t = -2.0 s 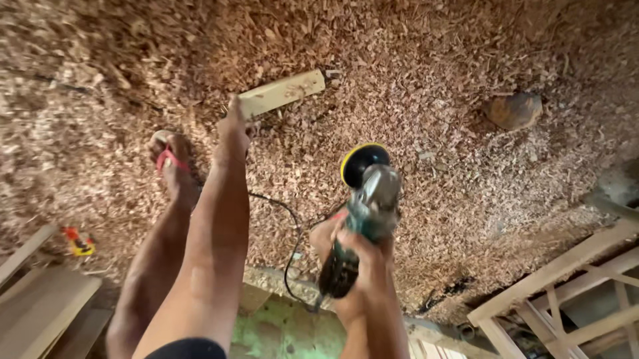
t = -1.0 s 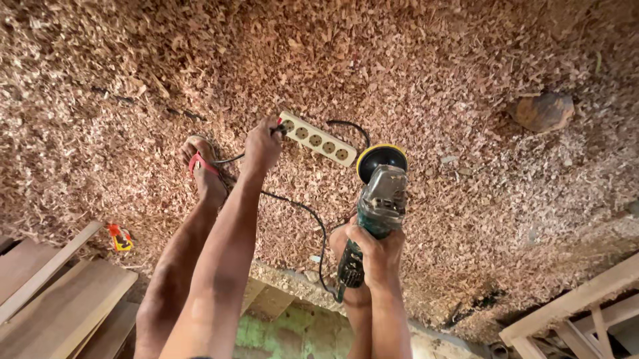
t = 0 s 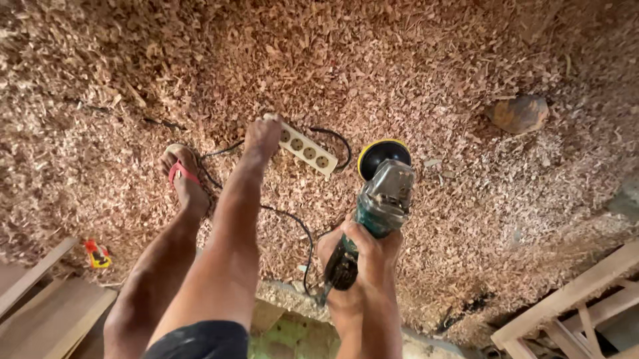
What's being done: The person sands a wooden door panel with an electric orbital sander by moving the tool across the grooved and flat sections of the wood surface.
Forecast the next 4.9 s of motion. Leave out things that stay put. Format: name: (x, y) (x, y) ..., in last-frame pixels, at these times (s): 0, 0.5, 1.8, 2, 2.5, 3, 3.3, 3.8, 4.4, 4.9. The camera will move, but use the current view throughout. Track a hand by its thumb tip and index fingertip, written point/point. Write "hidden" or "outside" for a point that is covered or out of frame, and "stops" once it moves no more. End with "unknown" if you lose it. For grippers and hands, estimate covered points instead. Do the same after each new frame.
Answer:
cream power strip: (301, 146) (311, 137) hidden hidden hidden hidden hidden hidden hidden hidden
left hand: (276, 119)/(275, 123) (274, 130)/(269, 128) outside unknown

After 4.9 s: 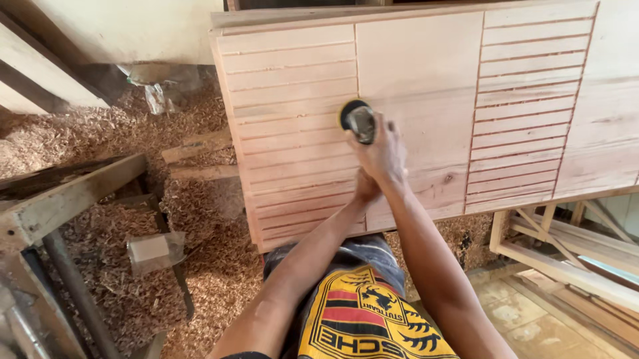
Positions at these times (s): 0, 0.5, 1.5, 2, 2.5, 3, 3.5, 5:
green electric sander with yellow-rimmed disc: (364, 138) (261, 141) (300, 127) (369, 132) (445, 133) (472, 126) (462, 121) (279, 173)
left hand: (392, 167)/(379, 149) (302, 156)/(287, 147) (339, 149)/(328, 141) (406, 156)/(398, 148) (465, 167)/(457, 156) (481, 166)/(471, 155) (479, 160)/(468, 149) (321, 174)/(309, 176)
right hand: (347, 135)/(369, 113) (234, 141)/(229, 104) (279, 126)/(280, 102) (346, 130)/(358, 96) (435, 127)/(455, 95) (469, 120)/(497, 91) (457, 116)/(482, 89) (252, 181)/(256, 149)

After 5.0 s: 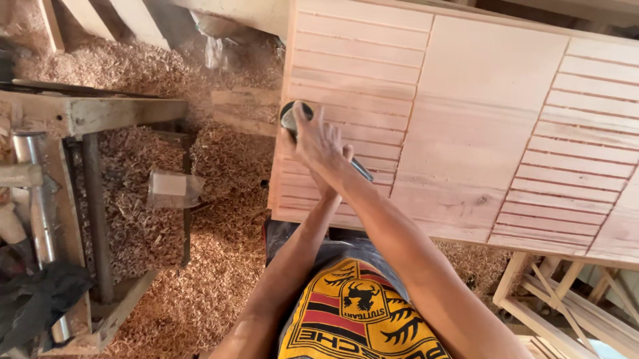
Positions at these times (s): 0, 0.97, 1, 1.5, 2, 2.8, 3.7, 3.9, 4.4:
green electric sander with yellow-rimmed disc: (312, 135) (333, 142) (342, 144) (432, 153) (494, 155) (470, 152) (306, 150) (316, 152) (409, 159)
left hand: (353, 148)/(340, 149) (370, 159)/(362, 157) (378, 160)/(369, 158) (461, 179)/(454, 169) (514, 185)/(504, 168) (490, 189)/(480, 177) (349, 165)/(343, 165) (359, 168)/(352, 165) (450, 179)/(443, 172)
right hand: (284, 133)/(296, 103) (305, 139)/(314, 113) (312, 141)/(322, 114) (414, 145)/(432, 122) (491, 146)/(514, 126) (467, 145)/(492, 127) (280, 153)/(292, 123) (291, 159)/(298, 126) (389, 158)/(403, 133)

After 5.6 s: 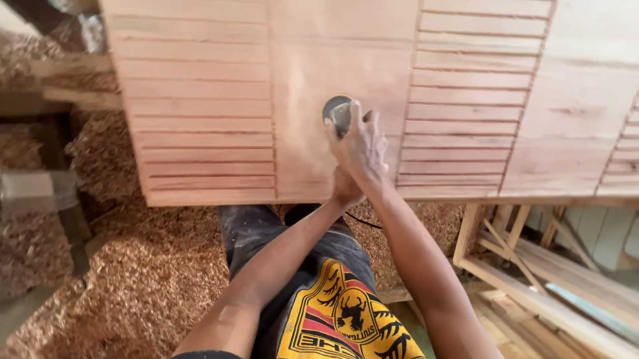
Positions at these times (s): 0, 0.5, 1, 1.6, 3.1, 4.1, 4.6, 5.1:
green electric sander with yellow-rimmed disc: (346, 130) (221, 138) (137, 163) (227, 147) (308, 160) (118, 181) (234, 171) (346, 167)
left hand: (378, 169)/(370, 161) (273, 160)/(266, 156) (192, 169)/(188, 168) (288, 164)/(282, 159) (349, 198)/(339, 187) (177, 182)/(165, 176) (289, 182)/(273, 165) (389, 196)/(374, 174)
right hand: (329, 123)/(354, 101) (186, 143)/(203, 114) (99, 179)/(104, 143) (189, 156)/(197, 125) (286, 159)/(310, 137) (82, 196)/(82, 163) (199, 176)/(208, 147) (325, 167)/(344, 145)

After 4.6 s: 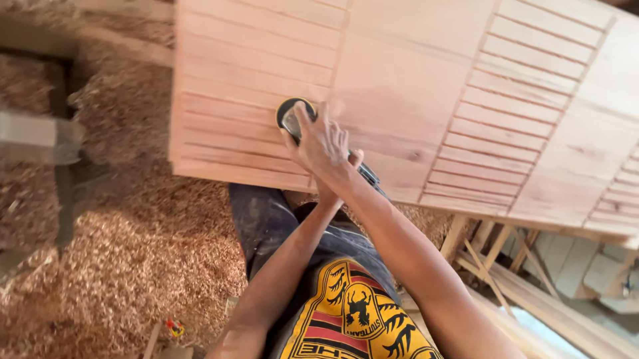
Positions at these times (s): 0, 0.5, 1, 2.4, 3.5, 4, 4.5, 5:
green electric sander with yellow-rimmed disc: (313, 135) (417, 148) (471, 164) (194, 159) (447, 177) (374, 167) (444, 187) (319, 164)
left hand: (361, 155)/(343, 137) (448, 182)/(433, 161) (480, 204)/(472, 180) (255, 168)/(233, 151) (460, 213)/(456, 186) (402, 201)/(393, 175) (449, 223)/(449, 194) (336, 215)/(336, 189)
right hand: (284, 133)/(298, 105) (406, 143)/(429, 123) (464, 151)/(489, 141) (163, 169)/(169, 137) (441, 166)/(465, 159) (361, 159)/(383, 140) (432, 175)/(455, 166) (303, 161)/(326, 138)

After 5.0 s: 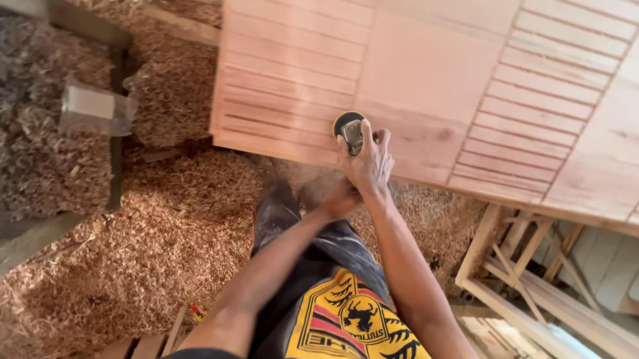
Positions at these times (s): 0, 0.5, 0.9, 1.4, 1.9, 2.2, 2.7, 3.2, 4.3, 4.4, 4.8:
green electric sander with yellow-rimmed disc: (356, 145) (278, 127) (245, 122) (263, 122) (358, 159) (430, 170) (449, 176) (445, 173) (254, 124) (261, 122) (344, 148)
left hand: (367, 199)/(369, 175) (200, 148)/(230, 134) (204, 144)/(237, 133) (211, 139)/(245, 130) (225, 125)/(229, 122) (225, 119)/(222, 125) (223, 116)/(225, 122) (223, 120)/(223, 126) (201, 127)/(244, 117) (201, 127)/(244, 119) (218, 116)/(229, 113)
right hand: (341, 141)/(365, 119) (256, 128)/(273, 99) (218, 121)/(231, 92) (234, 120)/(245, 91) (336, 156)/(353, 129) (413, 169)/(433, 148) (432, 173)/(449, 160) (428, 169)/(444, 159) (228, 121)/(241, 91) (236, 122)/(248, 92) (320, 148)/(335, 119)

